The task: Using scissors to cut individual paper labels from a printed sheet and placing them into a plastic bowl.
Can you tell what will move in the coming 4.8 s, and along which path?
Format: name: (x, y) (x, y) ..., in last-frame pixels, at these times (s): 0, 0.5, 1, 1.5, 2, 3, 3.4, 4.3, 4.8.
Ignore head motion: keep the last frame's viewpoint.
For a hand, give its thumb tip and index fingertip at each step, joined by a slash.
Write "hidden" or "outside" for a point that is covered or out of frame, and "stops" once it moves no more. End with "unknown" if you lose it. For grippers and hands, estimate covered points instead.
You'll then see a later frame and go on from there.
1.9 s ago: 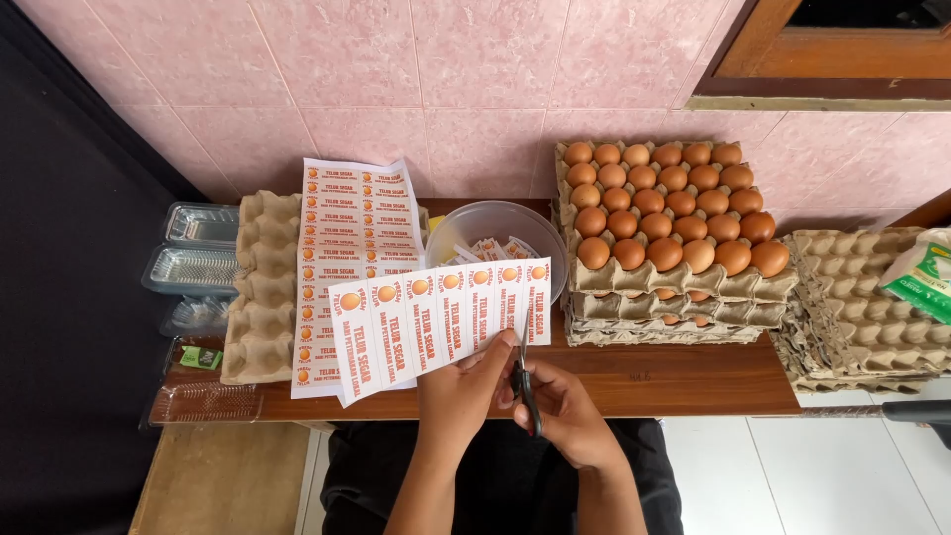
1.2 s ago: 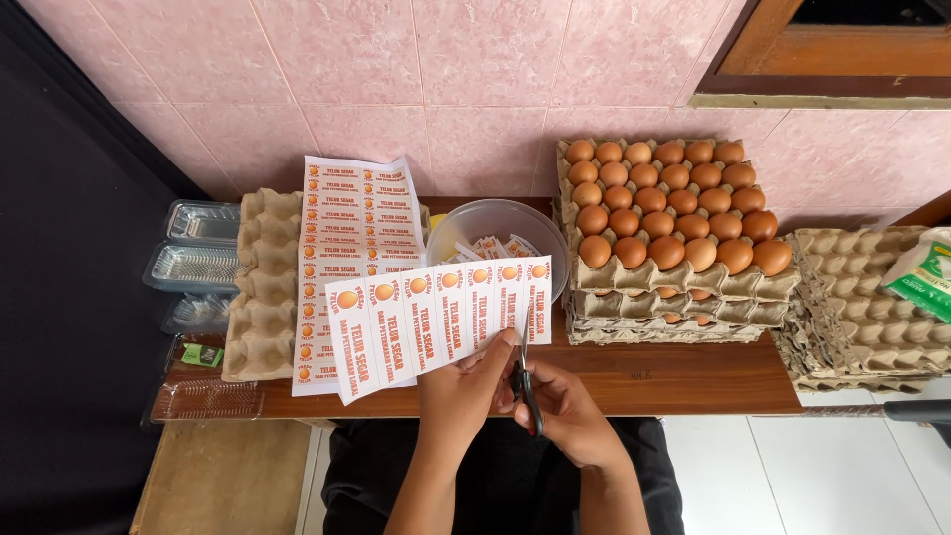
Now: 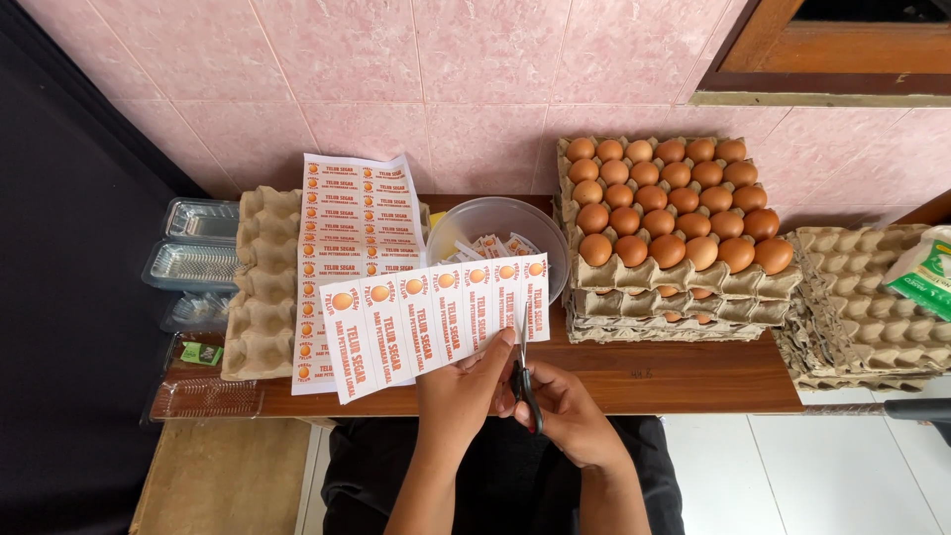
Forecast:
strip of printed egg labels: (435, 320) (435, 319) (434, 319) (433, 320) (434, 320) (436, 321) (436, 321) (447, 331) (461, 337)
left hand: (509, 338)/(497, 310) (508, 339)/(493, 307) (507, 338)/(492, 307) (507, 339)/(495, 311) (506, 339)/(494, 310) (509, 339)/(501, 320) (509, 341)/(500, 318) (502, 332)/(481, 296) (514, 340)/(496, 319)
right hand: (514, 408)/(502, 396) (511, 407)/(503, 403) (510, 407)/(502, 403) (509, 409)/(502, 402) (507, 406)/(503, 405) (510, 406)/(506, 405) (509, 407)/(504, 403) (507, 403)/(493, 375) (529, 397)/(514, 357)

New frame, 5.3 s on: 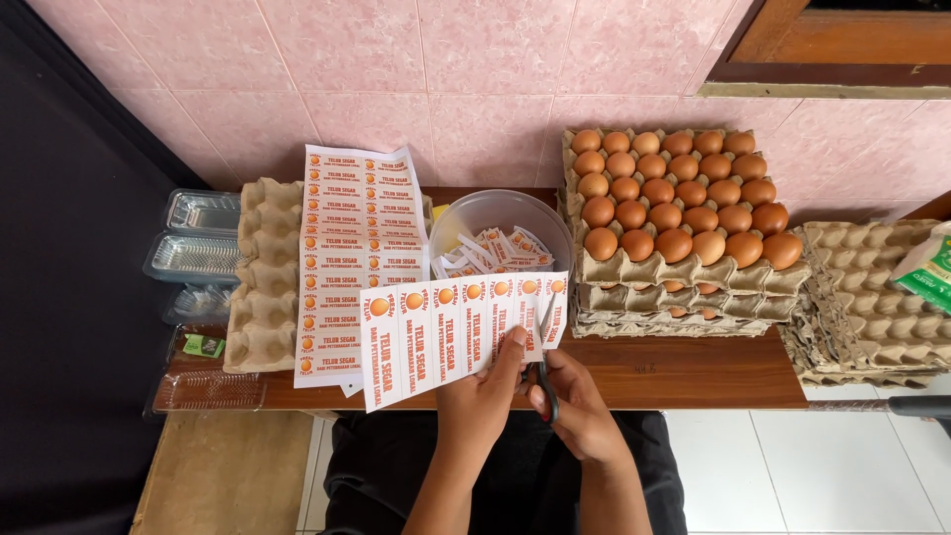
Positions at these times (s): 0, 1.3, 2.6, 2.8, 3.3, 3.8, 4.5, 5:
left hand: (519, 338)/(500, 307) (513, 340)/(494, 314) (511, 341)/(504, 330) (511, 340)/(501, 327) (515, 343)/(501, 323) (512, 344)/(500, 326) (511, 343)/(506, 340) (514, 343)/(508, 342)
right hand: (531, 391)/(515, 354) (527, 393)/(513, 363) (526, 395)/(513, 369) (526, 395)/(512, 369) (528, 396)/(516, 377) stops

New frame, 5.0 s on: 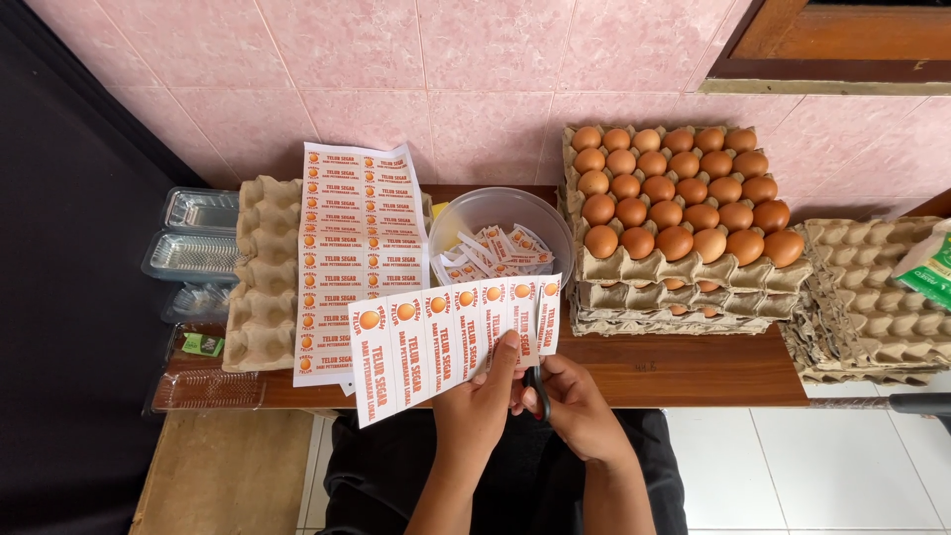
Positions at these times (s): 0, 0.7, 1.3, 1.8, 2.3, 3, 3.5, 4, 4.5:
left hand: (513, 342)/(507, 340) (517, 343)/(507, 332) (516, 344)/(510, 340) (517, 347)/(503, 322) (525, 347)/(501, 313) (524, 349)/(509, 318) (521, 347)/(506, 321) stops
right hand: (523, 394)/(514, 379) (524, 392)/(515, 375) (524, 394)/(516, 380) (533, 388)/(537, 313) (533, 382)/(534, 313) (536, 386)/(523, 345) stops

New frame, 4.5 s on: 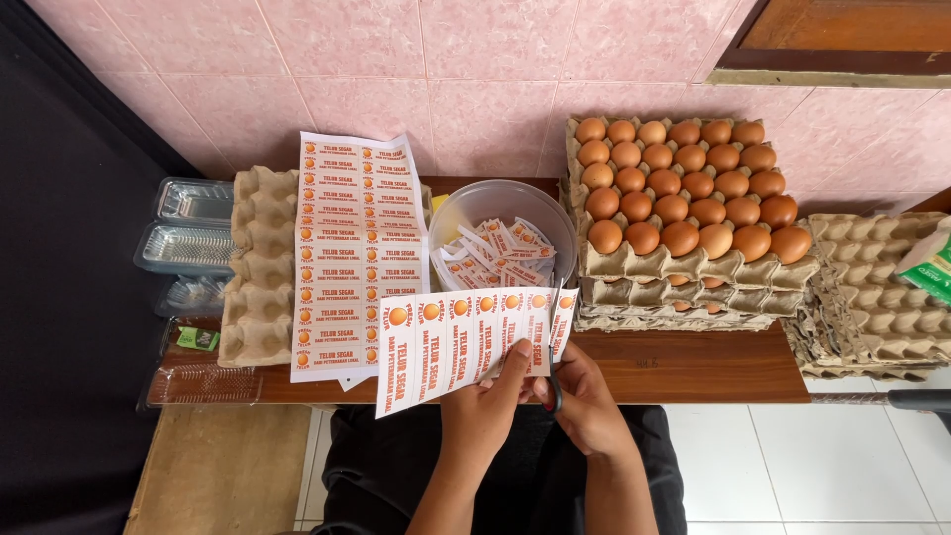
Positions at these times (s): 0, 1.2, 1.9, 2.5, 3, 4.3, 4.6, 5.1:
strip of printed egg labels: (470, 340) (470, 340) (466, 340) (462, 341) (424, 335) (399, 316) (423, 351) (401, 311)
black-handled scissors: (551, 361) (552, 360) (551, 359) (549, 359) (529, 339) (521, 285) (536, 326) (528, 344)
single printed egg label: (563, 324) (563, 323) (562, 322) (560, 324) (542, 318) hidden hidden hidden
left hand: (524, 348)/(509, 324) (525, 348)/(509, 320) (524, 348)/(512, 328) (521, 349)/(505, 322) (489, 337)/(479, 322) (468, 316)/(449, 305) (471, 362)/(460, 335) (460, 310)/(455, 296)
right hand: (535, 386)/(524, 347) (536, 384)/(527, 348) (533, 386)/(527, 352) (530, 385)/(527, 354) (516, 370)/(517, 357) (485, 314)/(502, 285) (506, 351)/(514, 329) (511, 374)/(512, 351)

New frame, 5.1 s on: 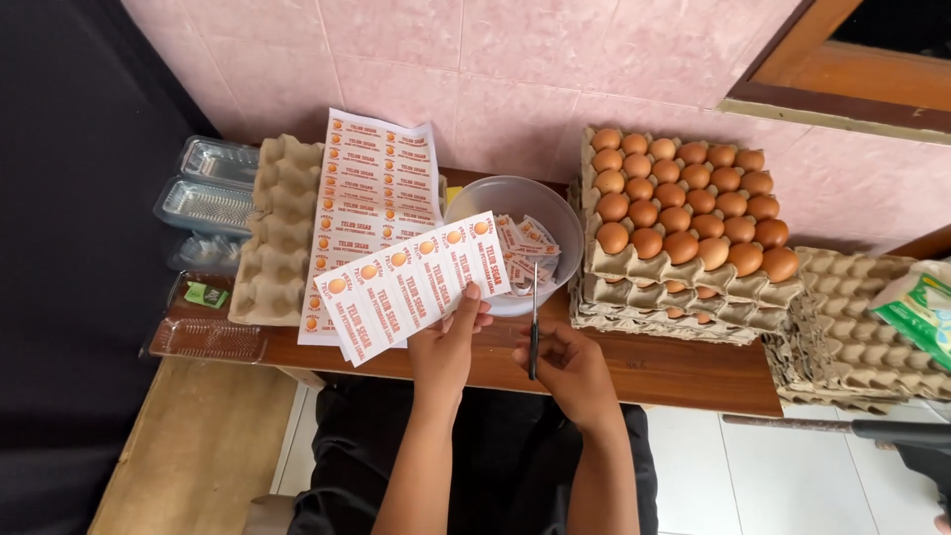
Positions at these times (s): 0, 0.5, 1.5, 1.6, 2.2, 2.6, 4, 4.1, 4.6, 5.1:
strip of printed egg labels: (415, 287) (421, 292) (418, 292) (416, 292) (427, 289) (448, 291) (458, 294) stops
black-handled scissors: (533, 327) (511, 343) (511, 341) (510, 341) (513, 338) stops
left hand: (473, 288)/(466, 276) (476, 287)/(450, 264) (476, 283)/(461, 281) (473, 283)/(458, 282) (487, 284)/(466, 278) (503, 292)/(483, 282) (506, 296)/(502, 304) stops
right hand: (516, 355)/(518, 334) (515, 375)/(515, 351) (502, 376)/(511, 348) (501, 378)/(511, 349) (499, 379)/(510, 346) (503, 376)/(511, 345) stops

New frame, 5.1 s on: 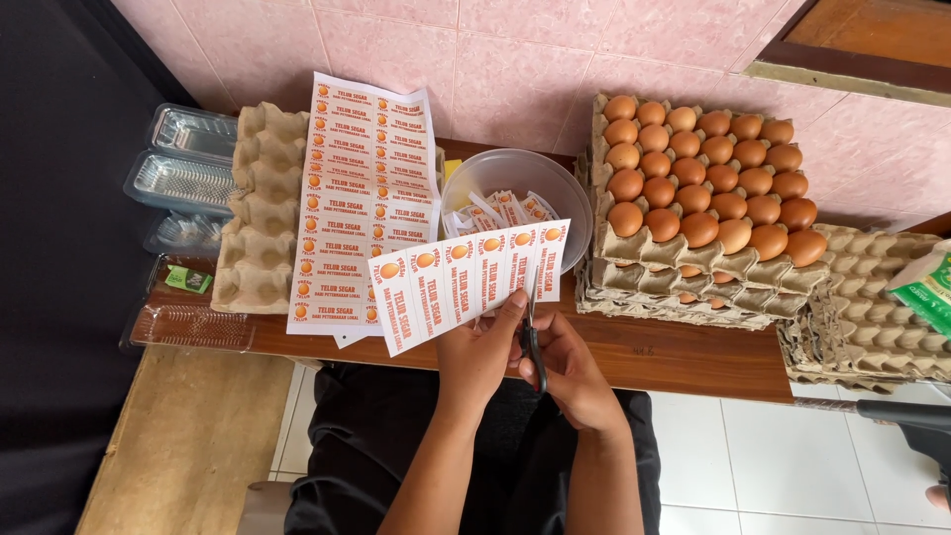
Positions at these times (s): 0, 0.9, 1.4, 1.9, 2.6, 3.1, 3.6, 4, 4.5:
left hand: (521, 287)/(514, 298) (525, 287)/(519, 304) (518, 276)/(517, 294) (520, 278)/(517, 292) (522, 280)/(516, 289) (521, 279)/(514, 284) (519, 284)/(510, 285) stops

